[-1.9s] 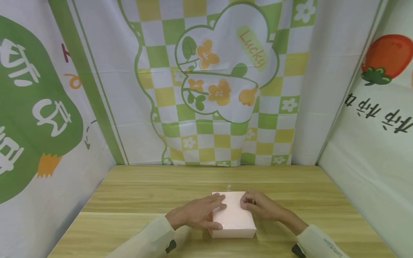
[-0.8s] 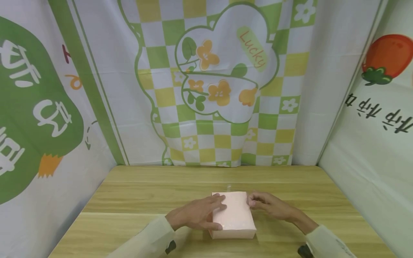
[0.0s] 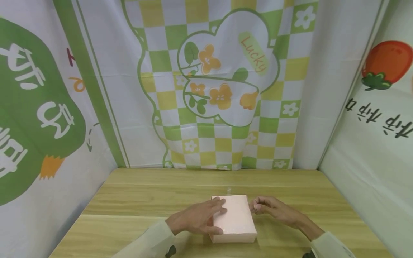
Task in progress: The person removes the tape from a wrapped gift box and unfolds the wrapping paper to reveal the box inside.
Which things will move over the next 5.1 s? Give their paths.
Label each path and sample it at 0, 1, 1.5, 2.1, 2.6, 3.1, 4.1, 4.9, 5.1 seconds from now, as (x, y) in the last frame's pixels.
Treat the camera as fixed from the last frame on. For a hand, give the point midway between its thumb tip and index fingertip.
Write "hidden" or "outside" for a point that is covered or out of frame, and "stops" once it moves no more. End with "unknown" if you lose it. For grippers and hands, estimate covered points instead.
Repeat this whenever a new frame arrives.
left hand: (227, 219) (226, 219) (221, 217) (221, 227) (239, 213) stops
right hand: (256, 206) (263, 205) (249, 207) (250, 209) (253, 205) (259, 212) (263, 214) (266, 212) (268, 213)

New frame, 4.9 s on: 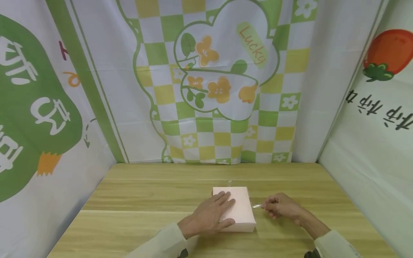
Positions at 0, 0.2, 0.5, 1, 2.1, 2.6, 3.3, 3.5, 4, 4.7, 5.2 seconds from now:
right hand: (265, 206) (267, 207) (268, 208) (262, 194) (254, 208) (249, 204) (246, 205) stops

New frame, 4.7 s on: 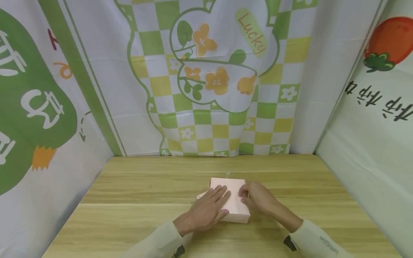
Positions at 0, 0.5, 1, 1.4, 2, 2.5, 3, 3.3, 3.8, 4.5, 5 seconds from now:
right hand: (244, 197) (243, 197) (242, 196) (242, 197) (240, 195) (249, 194) (258, 195) (261, 193) (244, 201) (252, 215) (250, 200)

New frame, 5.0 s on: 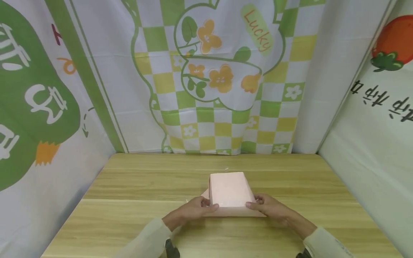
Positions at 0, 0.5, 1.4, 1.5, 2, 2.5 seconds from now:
pink wrapping paper: (230, 195) (230, 212) (230, 218) (230, 218) (230, 212) hidden
left hand: (217, 205) (211, 226) (212, 214) (212, 212) (210, 202) unknown
right hand: (252, 199) (260, 210) (251, 203) (252, 204) (246, 196) unknown

